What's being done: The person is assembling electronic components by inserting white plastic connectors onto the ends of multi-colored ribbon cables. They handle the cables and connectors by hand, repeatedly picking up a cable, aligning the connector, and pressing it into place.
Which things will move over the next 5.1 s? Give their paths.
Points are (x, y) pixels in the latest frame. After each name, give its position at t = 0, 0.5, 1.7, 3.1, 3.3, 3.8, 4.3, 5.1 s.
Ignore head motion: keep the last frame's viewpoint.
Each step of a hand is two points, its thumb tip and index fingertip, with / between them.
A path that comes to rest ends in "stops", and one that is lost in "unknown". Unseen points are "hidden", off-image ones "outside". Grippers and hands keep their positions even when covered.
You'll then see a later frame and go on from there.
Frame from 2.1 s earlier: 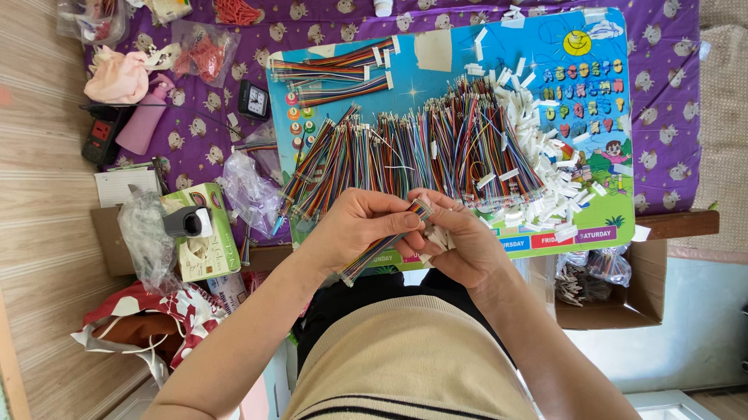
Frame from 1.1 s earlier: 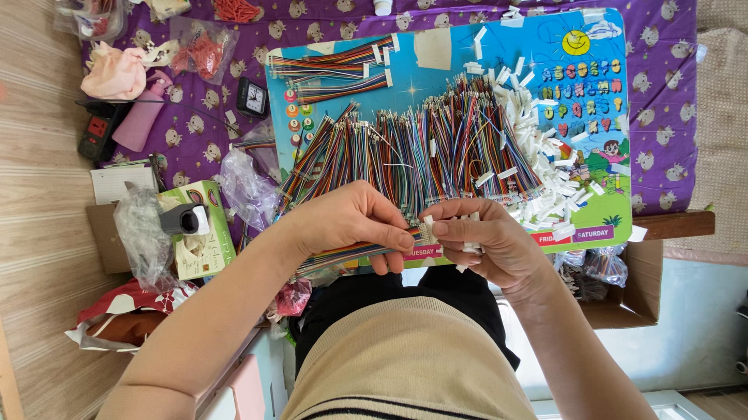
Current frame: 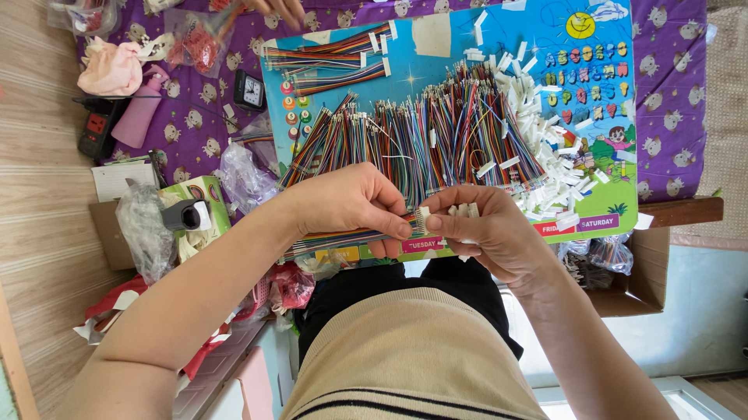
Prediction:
multi-colored ribbon cable: (348, 238) (358, 233) (329, 140) outside stops
multi-colored ribbon cable: hidden hidden hidden (385, 173) (395, 170) (396, 197) (387, 220) (379, 171)
handful of white plastic connectors: (464, 218) (458, 220) (449, 224) (433, 238) (444, 250) (455, 260) (455, 274) (451, 233)
left hand: (408, 234)/(402, 239) (406, 226)/(399, 236) (365, 148)/(364, 155) (388, 218)/(384, 205) (400, 220)/(418, 212) (396, 197)/(417, 194) (354, 176)/(374, 175) (391, 179)/(410, 178)
right hand: (433, 223)/(428, 212) (429, 219)/(427, 213) (421, 198)/(419, 200) (403, 209)/(410, 225) (416, 222)/(424, 237) (423, 243)/(428, 258) (425, 254)/(420, 267) (416, 231)/(415, 240)

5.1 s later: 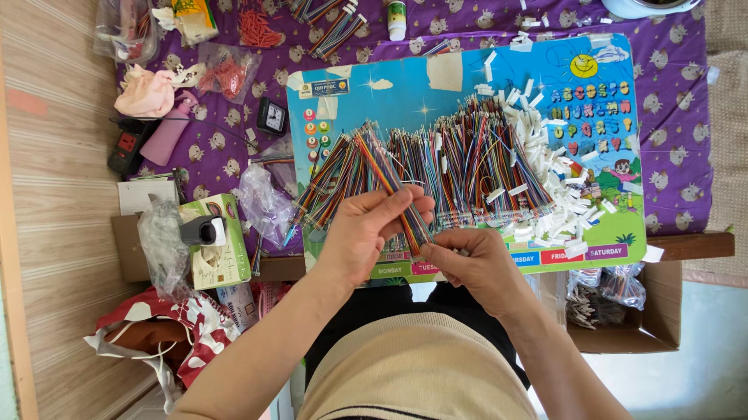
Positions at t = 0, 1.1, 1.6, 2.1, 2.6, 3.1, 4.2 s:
multi-colored ribbon cable: (393, 192) (429, 201) (420, 197) (411, 221) (399, 262) (397, 275) (395, 277)
handful of white plastic connectors: (460, 254) (462, 261) (461, 255) (450, 280) (466, 243) (465, 251) (462, 252)
left hand: (404, 200)/(422, 200) (431, 209)/(441, 212) (429, 222)/(433, 235) (408, 165)/(424, 171) (434, 231)/(433, 241) (431, 241)/(435, 246) (425, 245)/(433, 247)
right hand: (427, 251)/(425, 260) (421, 261)/(426, 278) (423, 260)/(425, 271) (416, 280)/(413, 289) (445, 203)/(436, 212) (438, 212)/(432, 219) (436, 212)/(433, 229)

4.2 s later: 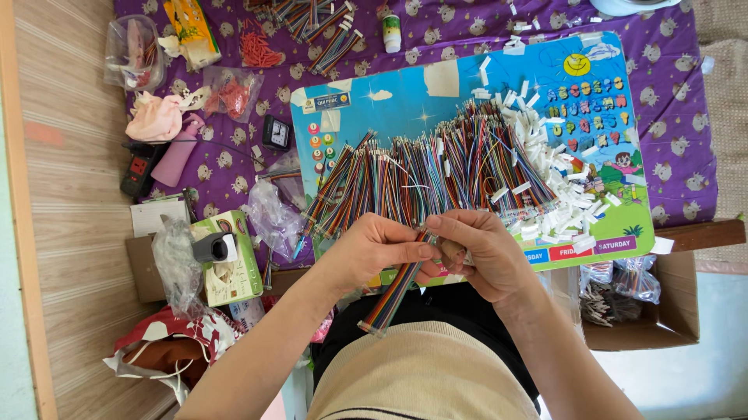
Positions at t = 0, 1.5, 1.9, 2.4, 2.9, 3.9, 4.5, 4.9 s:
multi-colored ribbon cable: (400, 285) (391, 278) (393, 273) (393, 276) (393, 280) (404, 265) (392, 265) (384, 261)
handful of white plastic connectors: (464, 257) (462, 263) (461, 264) (460, 261) (456, 262) (449, 231) (445, 253) (447, 242)
left hand: (427, 251)/(436, 253) (428, 248)/(426, 257) (427, 243)/(427, 251) (425, 246)/(431, 251) (427, 249)/(427, 256) (424, 239)/(437, 243) stops
right hand: (436, 219)/(434, 235) (445, 216)/(446, 238) (444, 218)/(446, 238) (444, 218)/(454, 249) (441, 217)/(421, 230) (453, 214)/(438, 197) (439, 235)/(426, 220) (448, 212)/(437, 213)

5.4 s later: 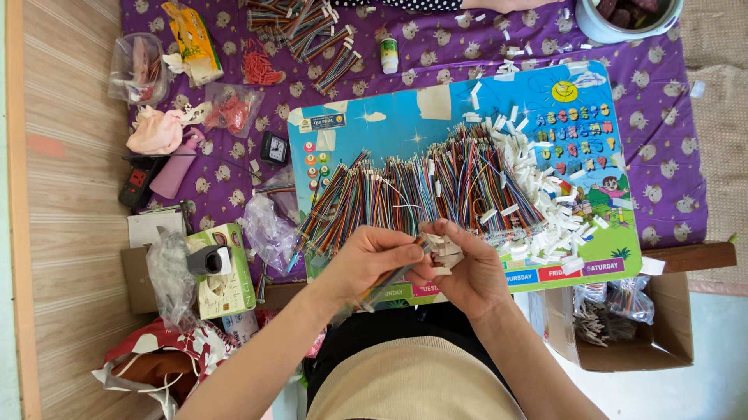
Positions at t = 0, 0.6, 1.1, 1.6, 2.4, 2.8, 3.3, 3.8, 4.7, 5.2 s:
multi-colored ribbon cable: (389, 278) (376, 275) (369, 276) (368, 276) (371, 273) (373, 270) (381, 255) (382, 245) (378, 238) (376, 229)
handful of white plastic connectors: (443, 253) (459, 278) (475, 284) (472, 277) (467, 263) (469, 261) (462, 252) (462, 248) (464, 245) (467, 258)
left hand: (416, 254)/(426, 261) (419, 271)/(422, 278) (420, 270)/(419, 282) (418, 272)/(414, 281) (420, 269)/(411, 277) (426, 263)/(420, 272) (417, 257)/(402, 269) (417, 255)/(404, 260) (424, 243)/(410, 246) (416, 248)/(421, 239)
right hand: (452, 228)/(443, 226) (437, 262)/(419, 255) (453, 260)/(438, 250) (447, 266)/(435, 253) (439, 263)/(435, 259) (437, 260)/(434, 256) (432, 257)/(429, 251) (435, 244)/(431, 241) (437, 244)/(435, 243) (444, 234)/(440, 233)

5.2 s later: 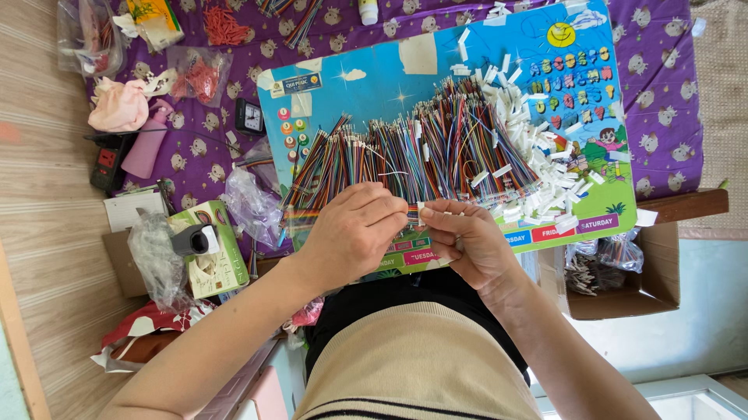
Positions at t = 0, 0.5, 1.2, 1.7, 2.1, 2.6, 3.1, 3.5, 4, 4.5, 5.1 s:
multi-colored ribbon cable: (351, 217) (321, 94) (314, 92) stops
multi-colored ribbon cable: hidden hidden (360, 191) (369, 195) (378, 183) (374, 202) (387, 219) (394, 259) (391, 268) (385, 256) (383, 259)
handful of white plastic connectors: (453, 233) (461, 225) (397, 260) (419, 269) (428, 261) (449, 252) (450, 270) (464, 217) (454, 243) (447, 240) (442, 217)
left hand: (399, 229)/(404, 219) (348, 101)/(349, 80) (368, 226)/(353, 239) (397, 238)/(412, 225) (406, 228)/(419, 236) (348, 161)/(368, 159) (370, 167)/(386, 165) (423, 226)/(424, 231) (422, 234)/(425, 238) (417, 222)/(426, 224) (421, 236)/(431, 234)
right hand: (429, 210)/(425, 209) (471, 178)/(453, 203) (382, 224)/(372, 247) (396, 246)/(397, 264) (405, 239)/(414, 261) (416, 252)/(413, 267) (413, 279)/(412, 292) (425, 196)/(416, 203) (433, 200)/(414, 214) (433, 197)/(418, 207) (446, 192)/(434, 187)

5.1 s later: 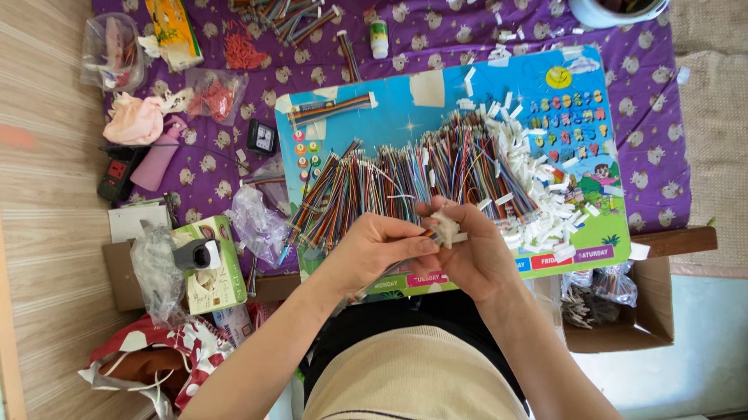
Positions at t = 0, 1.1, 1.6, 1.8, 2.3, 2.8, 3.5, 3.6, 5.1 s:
multi-colored ribbon cable: (389, 266) (375, 262) (365, 264) (356, 257) (354, 254) stops
handful of white plastic connectors: (445, 230) (446, 251) (456, 260) (459, 250) (458, 251) (457, 253) (460, 253) (460, 253) (458, 241)
left hand: (427, 245)/(436, 244) (411, 243)/(420, 244) (410, 250)/(412, 259) (408, 251)/(407, 261) (408, 252)/(405, 262) (410, 251)/(405, 257) (412, 250)/(407, 260) (413, 250)/(408, 260) (412, 251)/(402, 258)
right hand: (451, 206)/(439, 201) (435, 229)/(426, 225) (431, 246)/(423, 238) (441, 238)/(431, 233) (439, 240)/(429, 232) (441, 239)/(432, 236) (444, 239)/(433, 234) (444, 238)/(433, 235) (425, 246)/(423, 239)

